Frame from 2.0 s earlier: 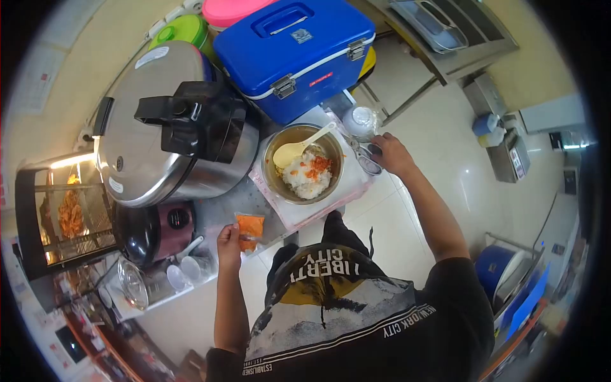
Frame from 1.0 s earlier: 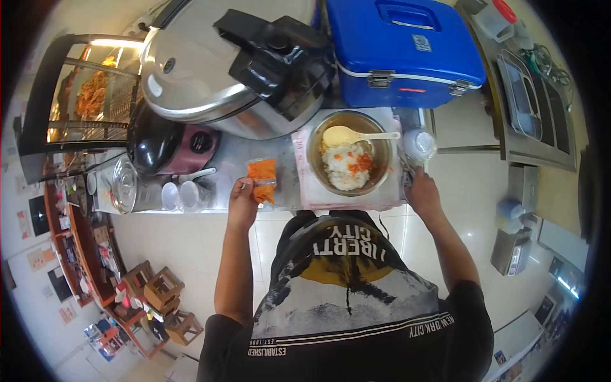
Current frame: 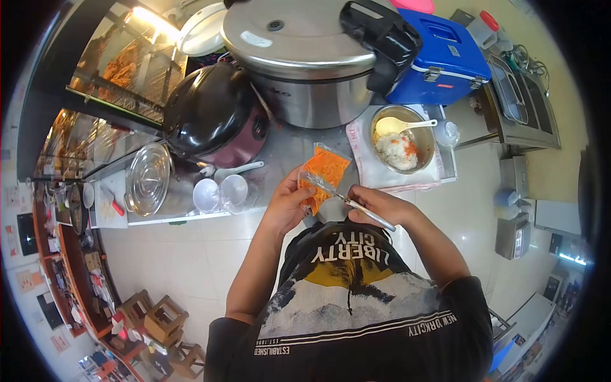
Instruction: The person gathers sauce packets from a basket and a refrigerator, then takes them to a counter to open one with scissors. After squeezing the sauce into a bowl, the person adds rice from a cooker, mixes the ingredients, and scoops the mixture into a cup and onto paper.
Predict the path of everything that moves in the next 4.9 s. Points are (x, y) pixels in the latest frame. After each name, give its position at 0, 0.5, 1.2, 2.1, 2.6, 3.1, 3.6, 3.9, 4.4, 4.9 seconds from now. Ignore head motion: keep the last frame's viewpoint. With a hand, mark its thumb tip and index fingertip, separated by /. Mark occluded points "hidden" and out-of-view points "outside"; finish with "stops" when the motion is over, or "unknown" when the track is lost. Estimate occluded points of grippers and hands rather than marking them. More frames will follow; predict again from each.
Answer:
metal scissors: (351, 203) (326, 213) (322, 197) (327, 175) (341, 153) (347, 163) (358, 199) (354, 193) (344, 194) (335, 197)
orange sauce packet: (314, 194) (297, 207) (303, 198) (316, 188) (324, 182) (320, 183) (308, 183) (309, 186) (311, 191) (311, 202)
orange sauce packet: (327, 165) (307, 178) (315, 176) hidden hidden hidden hidden hidden hidden (296, 171)
left hand: (313, 190)/(315, 165) (298, 204)/(297, 176) (311, 196)/(314, 187) (316, 171)/(315, 168) (327, 171)/(326, 174) (325, 175)/(328, 174) (315, 176)/(318, 175) (317, 182)/(319, 179) (321, 190)/(323, 187) (317, 207)/(321, 200)
right hand: (347, 217)/(351, 207) (323, 230)/(328, 217) (313, 209)/(322, 202) (323, 178)/(329, 159) (332, 169)/(340, 152) (331, 170)/(344, 149) (340, 215)/(350, 194) (344, 214)/(356, 195) (335, 216)/(350, 193) (329, 215)/(341, 200)

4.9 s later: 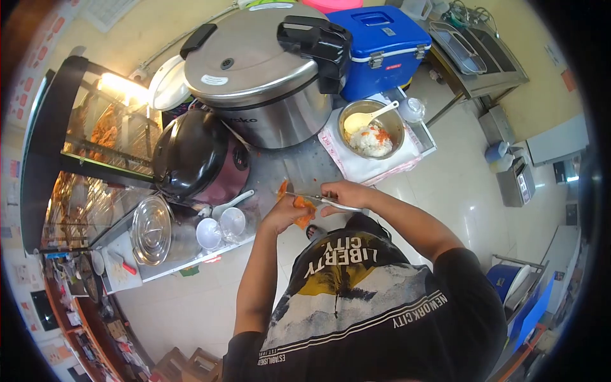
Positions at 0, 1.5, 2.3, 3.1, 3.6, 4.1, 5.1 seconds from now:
metal scissors: (325, 201) (322, 180) stops
orange sauce packet: (305, 211) (378, 160) (393, 121) (392, 125) (385, 132) stops
left hand: (311, 214)/(313, 207) (377, 154)/(375, 154) (400, 125)/(402, 131) (394, 131)/(402, 131) (398, 138)/(402, 141) (408, 137)/(411, 139) (407, 141)/(404, 136)
right hand: (323, 217)/(330, 201) (390, 109)/(384, 109) (400, 125)/(401, 131) (406, 125)/(405, 127) (388, 131)/(385, 139) (396, 129)/(390, 137) (390, 131)/(389, 140)

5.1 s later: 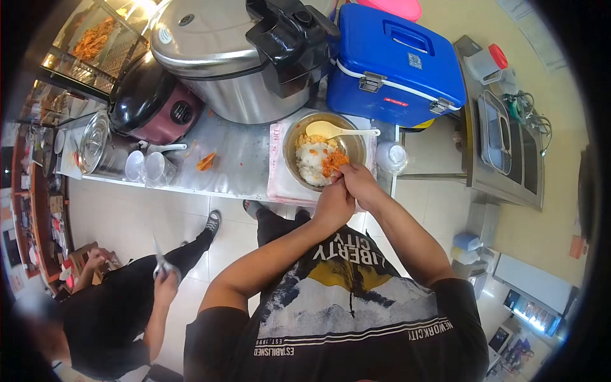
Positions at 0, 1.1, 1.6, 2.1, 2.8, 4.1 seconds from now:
orange sauce packet: (338, 162) (348, 173) (352, 157) (443, 167) (420, 131) hidden
orange sauce packet: (206, 161) (206, 161) (206, 161) (209, 161) hidden (349, 203)
left hand: (349, 190)/(351, 182) (250, 187)/(246, 197) (220, 172)/(212, 173) (233, 167)/(219, 162) (308, 276)/(289, 277) (352, 201)/(350, 216)
right hand: (340, 167)/(333, 176) (355, 166)/(362, 162) (359, 152)/(363, 152) (442, 170)/(442, 163) (423, 130)/(417, 127) (364, 214)/(362, 200)

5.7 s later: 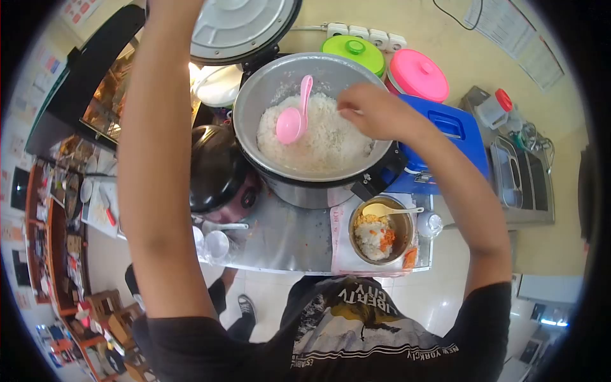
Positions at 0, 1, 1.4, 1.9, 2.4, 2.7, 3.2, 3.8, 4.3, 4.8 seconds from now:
large silver rice cooker lid: (239, 21) (210, 20) stops
pink rice scoop: (292, 121) (279, 116) (277, 144) (275, 146) (309, 106) (412, 215) (390, 221) (335, 107) (333, 149) (306, 134)
left hand: outside (259, 170)/(243, 155) (262, 169)/(244, 156) (262, 168)/(245, 155) (274, 193)/(273, 184) (320, 224)/(324, 228) (331, 221)/(332, 221) (292, 204)/(296, 201) (287, 219)/(288, 216) (239, 191)/(244, 193)
right hand: (337, 113)/(333, 108) (304, 108)/(306, 107) (311, 148)/(311, 143) (315, 153)/(316, 149) (347, 124)/(349, 118) (431, 226)/(425, 233) (403, 242)/(411, 233) (377, 124)/(377, 120) (349, 134)/(355, 132) (337, 123)/(353, 125)

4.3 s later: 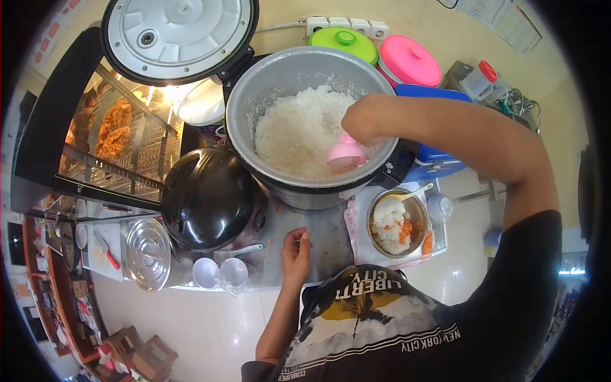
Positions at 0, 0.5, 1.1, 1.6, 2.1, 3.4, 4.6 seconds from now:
cream rice paddle: (403, 197) (403, 197) (403, 197) (403, 197) (403, 197) (400, 222) (420, 220)
large silver rice cooker lid: (179, 31) (179, 31) (188, 18) (228, 6) (312, 110) (307, 117) (307, 117)
pink rice scoop: (347, 154) (317, 143) (418, 218) (387, 187) (311, 32) (307, 103) (307, 103)
left hand: (306, 235)/(305, 230) (258, 221)/(263, 221) (129, 44)/(141, 43) (161, 76)/(155, 69) (267, 177)/(261, 143) (381, 245)/(374, 244) (367, 211)/(366, 211)
right hand: (362, 136)/(367, 132) (351, 127)/(366, 126) (442, 236)/(445, 226) (449, 199)/(438, 177) (351, 37)/(348, 29) (426, 225)/(419, 221) (440, 231)/(439, 229)

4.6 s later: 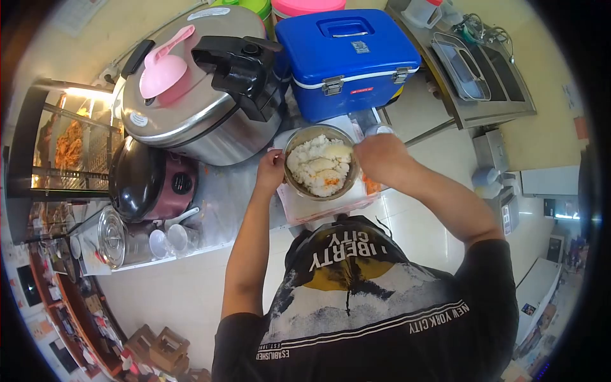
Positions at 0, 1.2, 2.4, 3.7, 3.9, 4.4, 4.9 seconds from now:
cream rice paddle: (338, 152) (304, 198) (286, 197) (281, 169) (284, 172) (290, 178) (278, 213)
metal mixing bowl: (321, 162) (296, 186) (293, 188) (281, 193) stops
left hand: (283, 154)/(285, 155) (275, 210)/(269, 202) (269, 207)/(265, 202) (261, 210)/(254, 199) (260, 209)/(253, 198) (256, 195)/(256, 192) (257, 203)/(258, 199)
right hand: (362, 160)/(364, 159) (333, 201)/(334, 201) (317, 207)/(314, 202) (304, 184)/(307, 183) (293, 187)/(296, 187) (321, 177)/(323, 176) (305, 227)/(302, 216)

